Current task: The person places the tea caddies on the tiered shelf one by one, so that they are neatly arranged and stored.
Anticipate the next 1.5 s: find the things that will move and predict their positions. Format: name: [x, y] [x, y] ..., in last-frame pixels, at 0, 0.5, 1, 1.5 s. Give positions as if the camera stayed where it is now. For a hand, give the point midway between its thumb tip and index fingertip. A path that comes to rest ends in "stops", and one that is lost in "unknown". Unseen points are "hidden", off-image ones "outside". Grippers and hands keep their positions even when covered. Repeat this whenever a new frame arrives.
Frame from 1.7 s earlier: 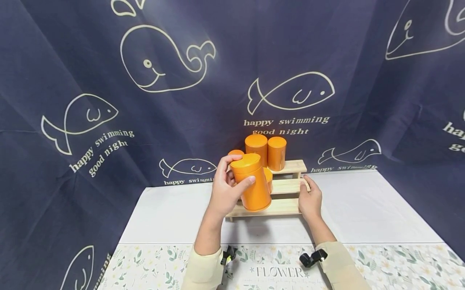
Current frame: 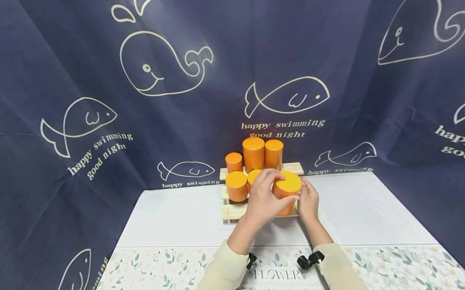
large orange tea caddy: [286, 193] [289, 187] [287, 180] [284, 178]
left hand: [296, 189] [298, 182] [295, 174] [292, 170]

